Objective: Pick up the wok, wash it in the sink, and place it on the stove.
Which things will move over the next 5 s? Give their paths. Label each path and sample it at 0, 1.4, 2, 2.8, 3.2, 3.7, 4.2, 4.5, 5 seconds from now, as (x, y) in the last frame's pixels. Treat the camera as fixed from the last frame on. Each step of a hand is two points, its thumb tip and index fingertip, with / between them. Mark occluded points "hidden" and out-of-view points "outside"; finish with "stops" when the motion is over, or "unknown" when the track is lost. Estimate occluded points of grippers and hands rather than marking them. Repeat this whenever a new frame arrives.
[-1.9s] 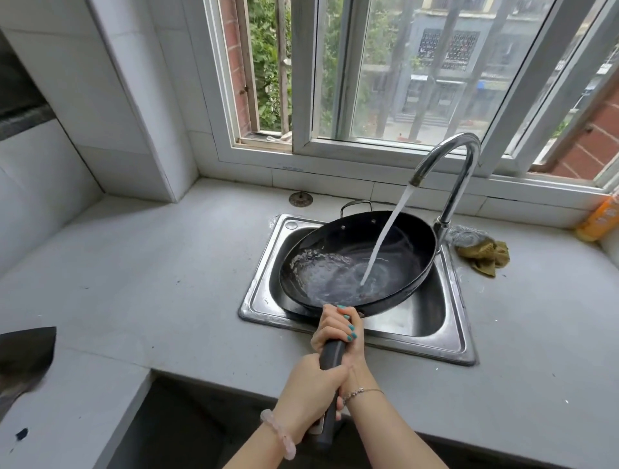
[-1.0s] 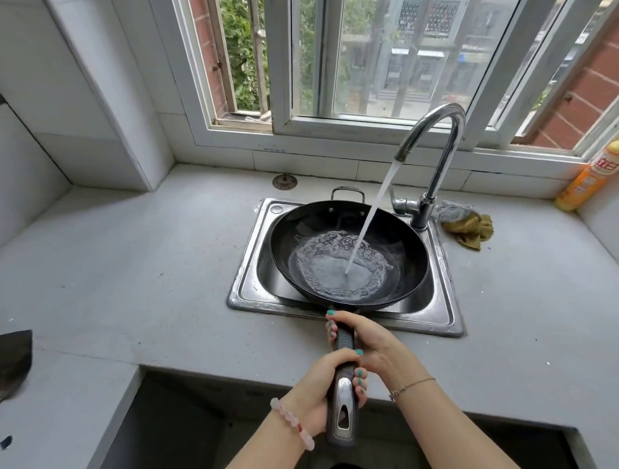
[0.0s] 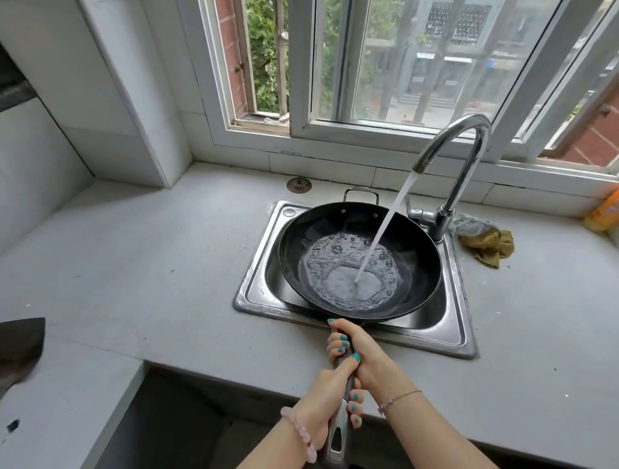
black wok with long handle: (360, 262) (367, 259) (364, 259) (356, 268) (354, 266) (358, 256) (349, 239) (347, 217) (338, 210)
left hand: (360, 357)/(359, 386) (370, 330)/(368, 331) (367, 328)/(366, 333) (362, 359)/(365, 381) (354, 349)/(354, 381) (346, 347)/(351, 381) (334, 328)/(341, 371) unknown
right hand: (325, 321)/(342, 335) (412, 196)/(412, 187) (409, 228)/(415, 213) (339, 331)/(336, 346) (330, 312)/(336, 324) (329, 320)/(345, 325) (330, 314)/(329, 319) (323, 300)/(327, 309) (319, 294)/(333, 302)

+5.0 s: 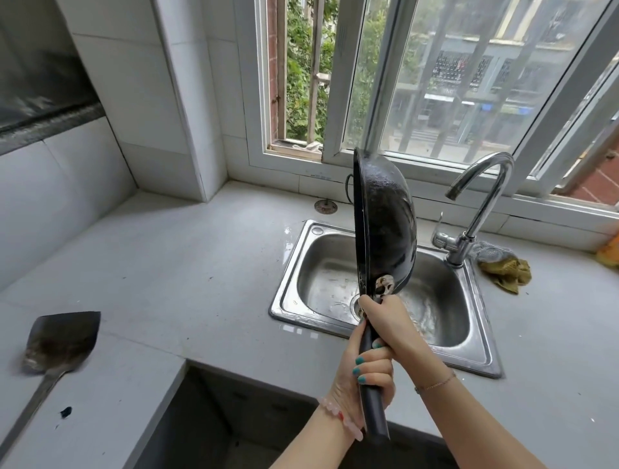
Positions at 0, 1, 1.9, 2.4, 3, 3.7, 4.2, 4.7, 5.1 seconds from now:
black wok with long handle: (383, 227) (382, 224) (361, 248) (381, 261) (560, 342) outside hidden hidden hidden
right hand: (362, 302)/(377, 310) (355, 306)/(367, 312) (320, 309)/(334, 316) (330, 314)/(352, 327) (450, 369)/(478, 399) outside outside outside outside

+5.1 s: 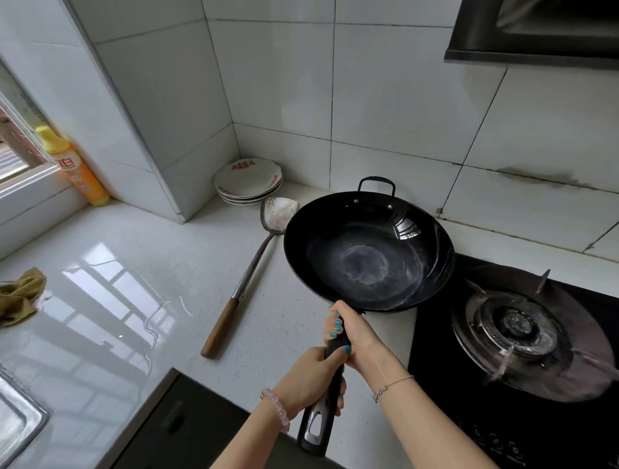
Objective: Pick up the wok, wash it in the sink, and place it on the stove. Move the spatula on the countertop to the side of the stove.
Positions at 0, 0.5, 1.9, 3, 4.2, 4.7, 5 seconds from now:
left hand: (348, 348)/(341, 369) (337, 349)/(333, 370) (179, 383)/(185, 350) unknown
right hand: (326, 312)/(343, 321) (319, 313)/(331, 321) (287, 344)/(293, 313) unknown

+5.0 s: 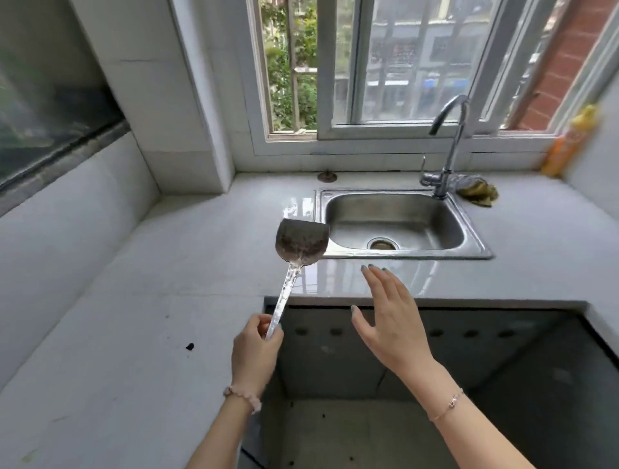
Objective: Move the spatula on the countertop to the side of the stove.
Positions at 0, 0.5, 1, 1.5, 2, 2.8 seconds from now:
all-metal spatula: (295, 265) (531, 245) outside outside outside outside
left hand: (278, 323)/(277, 323) (474, 294)/(475, 292) (607, 282)/(605, 286) outside outside outside
right hand: (354, 306)/(364, 271) (568, 307)/(606, 269) outside outside outside outside

